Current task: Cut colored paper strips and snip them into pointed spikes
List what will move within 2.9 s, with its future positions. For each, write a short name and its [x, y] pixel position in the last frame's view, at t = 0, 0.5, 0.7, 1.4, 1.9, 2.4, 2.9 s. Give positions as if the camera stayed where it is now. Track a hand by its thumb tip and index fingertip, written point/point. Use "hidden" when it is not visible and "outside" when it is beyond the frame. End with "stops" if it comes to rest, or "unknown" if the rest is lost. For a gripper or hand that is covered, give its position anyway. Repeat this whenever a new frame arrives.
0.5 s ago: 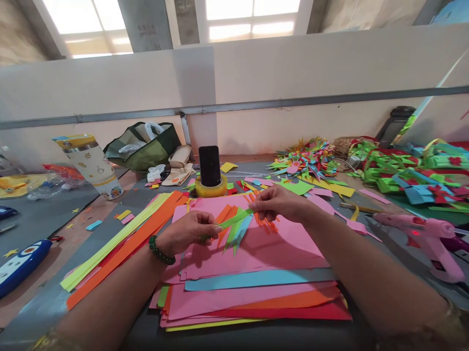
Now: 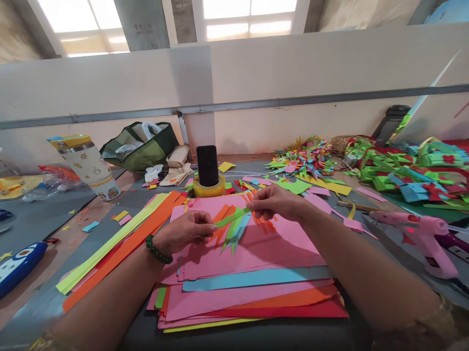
green paper strip: [232, 217] [231, 219] [223, 229] [207, 253] [219, 238] [217, 245] [227, 236]
left hand: [221, 228]/[210, 230] [219, 231]/[207, 232] [222, 224]/[219, 241] [234, 235]/[229, 248] [230, 225]/[233, 242] [235, 236]/[233, 251] [233, 235]/[225, 245]
right hand: [245, 206]/[254, 212] [244, 207]/[254, 213] [241, 212]/[250, 217] [229, 226]/[234, 231] [230, 222]/[234, 223] [230, 234]/[234, 237] [235, 229]/[240, 231]

